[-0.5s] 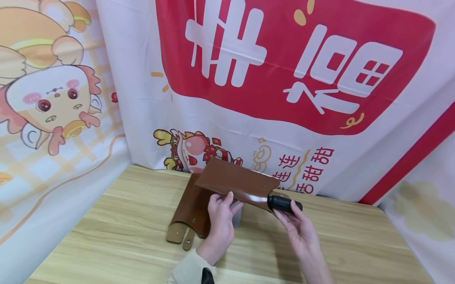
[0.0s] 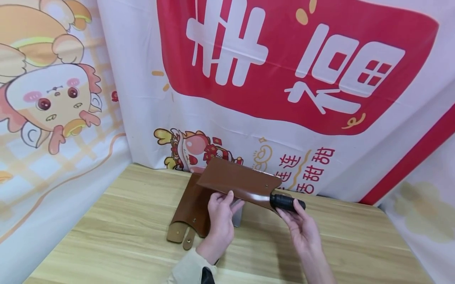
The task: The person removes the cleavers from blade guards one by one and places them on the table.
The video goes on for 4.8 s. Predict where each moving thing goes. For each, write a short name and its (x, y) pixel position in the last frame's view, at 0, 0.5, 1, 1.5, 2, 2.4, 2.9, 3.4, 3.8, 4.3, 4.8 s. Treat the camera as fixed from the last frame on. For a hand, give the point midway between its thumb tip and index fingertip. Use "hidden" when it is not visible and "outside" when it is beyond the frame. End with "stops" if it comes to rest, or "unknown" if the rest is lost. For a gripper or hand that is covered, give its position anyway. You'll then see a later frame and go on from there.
brown leather blade guard: (239, 182) (242, 181) (240, 181) (241, 183) (229, 174) (229, 180) (225, 177) stops
black-bladed cleaver: (278, 202) (281, 201) (279, 200) (281, 200) (274, 187) (273, 190) (269, 191) (270, 189) (267, 190) (271, 190) (271, 189)
left hand: (226, 189) (213, 180) (209, 178) (204, 178) (193, 172) (212, 181) (207, 180) stops
right hand: (290, 200) (292, 200) (291, 198) (291, 197) (303, 195) (303, 198) (299, 199) (302, 199) (300, 200) (301, 199) (305, 198)

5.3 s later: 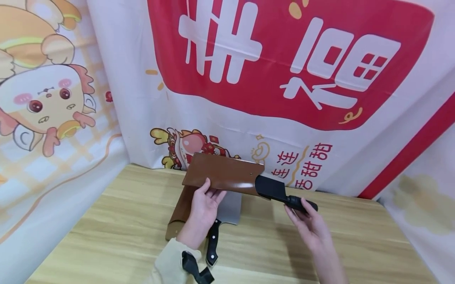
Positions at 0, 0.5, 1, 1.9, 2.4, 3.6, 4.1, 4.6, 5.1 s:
brown leather blade guard: (223, 174) (228, 172) (224, 173) (218, 175) (202, 167) (233, 187) (247, 197) (251, 200) (258, 213)
black-bladed cleaver: (271, 188) (277, 184) (273, 185) (254, 209) (265, 197) (299, 191) (301, 192) (303, 194) (302, 196)
left hand: (205, 176) (210, 178) (206, 175) (197, 171) (185, 168) (212, 177) (226, 186) (232, 190) (241, 197)
right hand: (298, 197) (306, 194) (302, 196) (269, 238) (285, 230) (302, 218) (302, 216) (303, 217) (304, 219)

